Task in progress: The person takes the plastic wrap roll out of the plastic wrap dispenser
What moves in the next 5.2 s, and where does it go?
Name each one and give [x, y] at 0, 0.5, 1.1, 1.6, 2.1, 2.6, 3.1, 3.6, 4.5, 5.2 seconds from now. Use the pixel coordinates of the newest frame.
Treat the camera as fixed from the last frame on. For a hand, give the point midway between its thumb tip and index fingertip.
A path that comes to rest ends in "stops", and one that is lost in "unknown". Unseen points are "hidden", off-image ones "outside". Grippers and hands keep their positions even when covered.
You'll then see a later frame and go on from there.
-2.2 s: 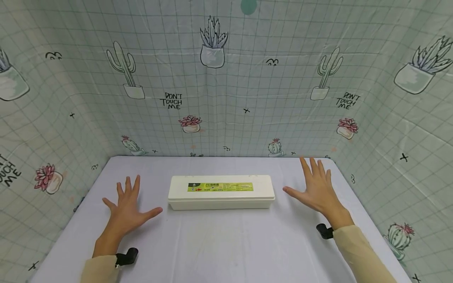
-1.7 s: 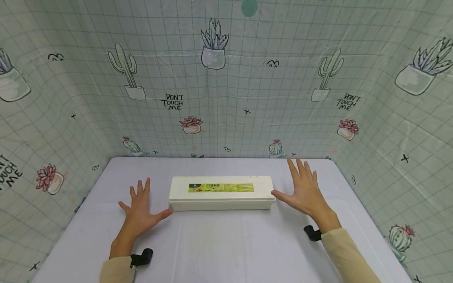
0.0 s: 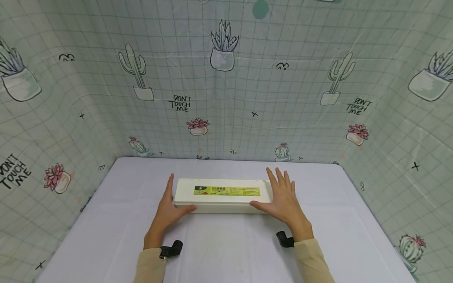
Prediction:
white dispenser lid with yellow-green label: [226, 191] [226, 191] [226, 191] [226, 191] [225, 186] [224, 189] [225, 189] [225, 188] [231, 184] [235, 184]
right hand: [260, 184] [257, 188] [254, 190] [251, 189] [251, 188] [249, 191] [250, 192] [251, 192] [256, 188] [261, 190]

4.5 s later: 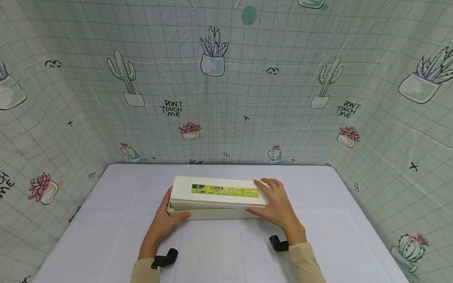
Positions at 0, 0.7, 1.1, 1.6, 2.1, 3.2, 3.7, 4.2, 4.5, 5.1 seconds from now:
white dispenser lid with yellow-green label: [225, 191] [229, 191] [233, 190] [237, 187] [242, 184] [253, 181] [258, 179] [262, 178] [264, 178] [271, 176]
right hand: [252, 194] [256, 196] [259, 194] [263, 192] [268, 191] [278, 190] [283, 189] [286, 188] [287, 189] [295, 189]

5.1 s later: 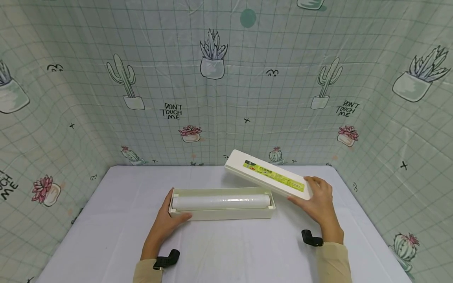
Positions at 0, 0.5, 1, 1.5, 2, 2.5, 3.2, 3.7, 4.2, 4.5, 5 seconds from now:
white dispenser lid with yellow-green label: [273, 175] [283, 174] [290, 176] [297, 177] [309, 178] [313, 179] [319, 180] [317, 182] [322, 187] [327, 189] [327, 190]
right hand: [297, 187] [305, 187] [311, 190] [318, 192] [329, 194] [334, 195] [338, 198] [338, 199] [342, 203] [346, 206] [347, 208]

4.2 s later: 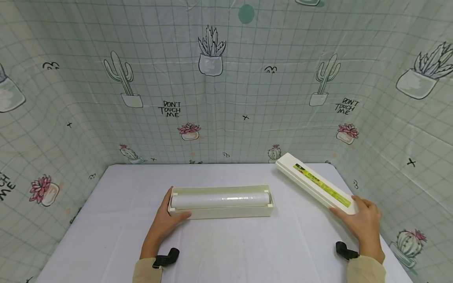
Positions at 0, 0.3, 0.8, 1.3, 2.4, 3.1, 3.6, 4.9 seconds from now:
white dispenser lid with yellow-green label: [321, 185] [326, 187] [327, 188] stops
right hand: [342, 201] [346, 203] [347, 205] [348, 205] [346, 206] [341, 205] [320, 189] [248, 188]

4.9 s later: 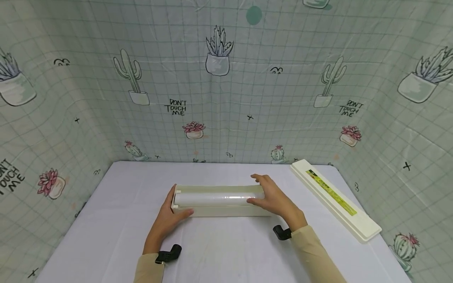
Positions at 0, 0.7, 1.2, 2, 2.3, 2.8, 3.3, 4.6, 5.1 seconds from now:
plastic wrap roll: [223, 200] [223, 200] [223, 199] [223, 199] [224, 198] [224, 193] [224, 191] [238, 182] [243, 180]
right hand: [251, 188] [246, 195] [244, 196] [244, 196] [245, 197] [246, 194] [248, 192] [262, 186] [267, 184]

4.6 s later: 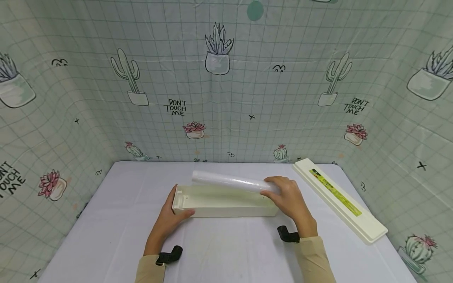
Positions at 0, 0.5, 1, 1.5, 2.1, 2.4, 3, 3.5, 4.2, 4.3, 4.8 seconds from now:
plastic wrap roll: [239, 182] [245, 181] [250, 179] [255, 178] [258, 178] [260, 178] [262, 177] [264, 177] stops
right hand: [264, 186] [269, 185] [274, 184] [278, 184] [281, 184] [282, 184] [284, 184] [286, 184] stops

